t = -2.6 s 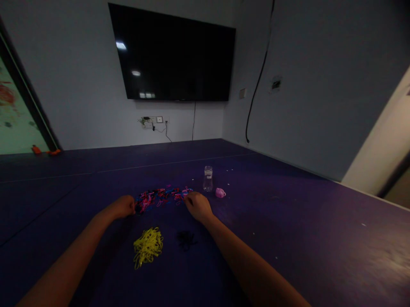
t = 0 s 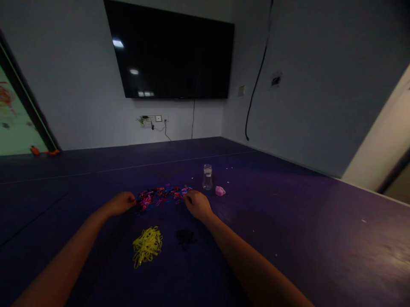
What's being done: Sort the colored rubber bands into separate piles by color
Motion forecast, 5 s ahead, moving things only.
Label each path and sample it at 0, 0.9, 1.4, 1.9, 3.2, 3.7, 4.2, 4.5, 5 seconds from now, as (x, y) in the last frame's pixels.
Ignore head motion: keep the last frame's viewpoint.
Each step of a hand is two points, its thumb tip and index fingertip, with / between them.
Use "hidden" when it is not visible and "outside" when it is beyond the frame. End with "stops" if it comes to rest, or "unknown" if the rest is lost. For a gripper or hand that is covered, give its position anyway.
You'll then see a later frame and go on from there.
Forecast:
small bunch of black rubber bands: hidden hidden hidden hidden hidden hidden hidden (141, 193) (151, 200)
left hand: (136, 204)/(133, 209) (137, 205)/(135, 208) (138, 198)/(139, 197) (142, 199)/(144, 199) (131, 212)/(130, 214) (136, 210)/(138, 216) (139, 204)/(139, 210) (143, 193)/(143, 197) (151, 202)/(153, 203)
right hand: (185, 197)/(185, 203) (185, 197)/(185, 202) (185, 197)/(185, 202) (185, 197)/(185, 202) (183, 201)/(184, 203) (175, 215)/(177, 213) (179, 205)/(181, 208) (181, 202)/(182, 206) (182, 202)/(183, 206)

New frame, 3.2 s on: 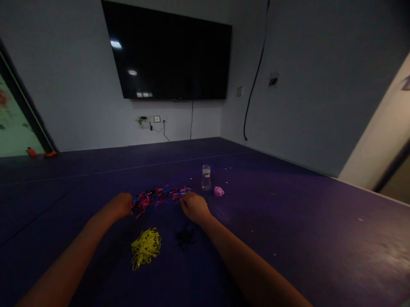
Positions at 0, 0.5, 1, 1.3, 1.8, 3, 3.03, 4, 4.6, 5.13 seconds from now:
small bunch of black rubber bands: hidden hidden hidden (140, 194) (150, 201) (177, 238) (178, 239) hidden hidden hidden
left hand: (130, 214)/(128, 215) (134, 212)/(136, 218) (138, 206)/(138, 211) (141, 194)/(142, 198) (150, 203)/(152, 204) (178, 246)/(176, 240) (177, 249)/(175, 241) (193, 240)/(192, 241) (130, 204)/(131, 207) (133, 200)/(136, 199)
right hand: (182, 201)/(183, 204) (174, 216)/(176, 214) (178, 206)/(180, 209) (180, 203)/(181, 207) (181, 203)/(182, 207) (181, 202)/(182, 207) (181, 202)/(182, 207) (189, 194)/(188, 197) stops

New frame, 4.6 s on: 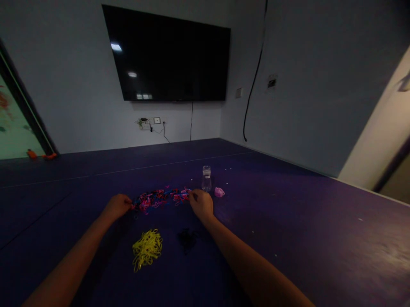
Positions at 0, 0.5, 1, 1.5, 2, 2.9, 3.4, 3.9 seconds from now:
left hand: (130, 206)/(131, 210) (133, 202)/(136, 201) (134, 210)/(135, 209) (135, 202)/(137, 200) (135, 208)/(136, 210) unknown

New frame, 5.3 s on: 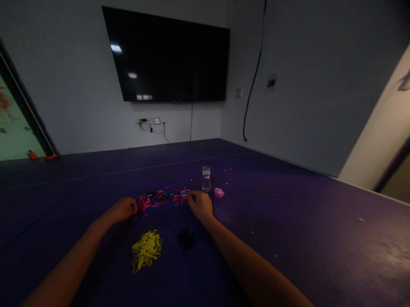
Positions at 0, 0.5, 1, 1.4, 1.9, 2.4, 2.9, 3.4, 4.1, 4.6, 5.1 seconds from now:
black rubber band: hidden (136, 206) (161, 212) (188, 235) hidden hidden hidden hidden hidden hidden hidden
left hand: (134, 213)/(136, 215) (133, 210)/(135, 214) (158, 214)/(161, 218) (187, 234)/(190, 237) (169, 208)/(171, 207) (138, 205)/(138, 207) (130, 200)/(133, 197) (131, 205)/(136, 203) stops

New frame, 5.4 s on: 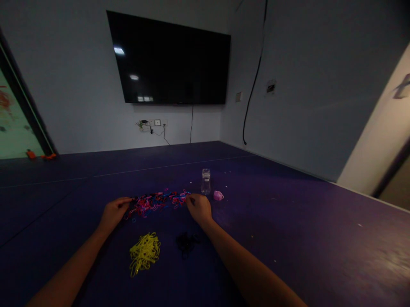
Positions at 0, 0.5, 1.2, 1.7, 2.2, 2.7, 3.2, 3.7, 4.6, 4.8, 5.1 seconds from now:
black rubber band: (132, 200) (133, 202) (184, 236) (183, 238) hidden hidden hidden hidden hidden hidden hidden
black rubber band: hidden hidden hidden hidden hidden hidden (130, 202) (154, 201) (187, 240) hidden hidden
left hand: (129, 203)/(134, 202) (133, 202)/(132, 203) (180, 236)/(188, 241) (178, 232)/(184, 237) (132, 200)/(137, 197) (133, 203)/(138, 203) (130, 202)/(130, 203) (154, 205)/(154, 203) (187, 242)/(193, 226) (174, 213)/(177, 212) (134, 201)/(135, 199)

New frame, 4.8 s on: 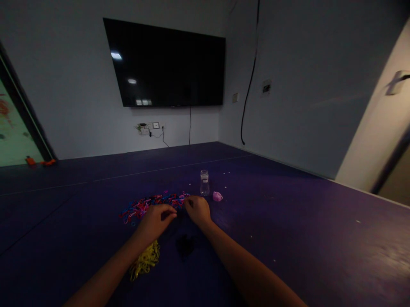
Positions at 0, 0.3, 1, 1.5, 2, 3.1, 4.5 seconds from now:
left hand: (174, 215)/(176, 214) (133, 204)/(135, 203) (135, 210)/(137, 211) (135, 210)/(138, 210) (135, 206)/(137, 209) (136, 210)/(138, 212) (134, 208)/(136, 209)

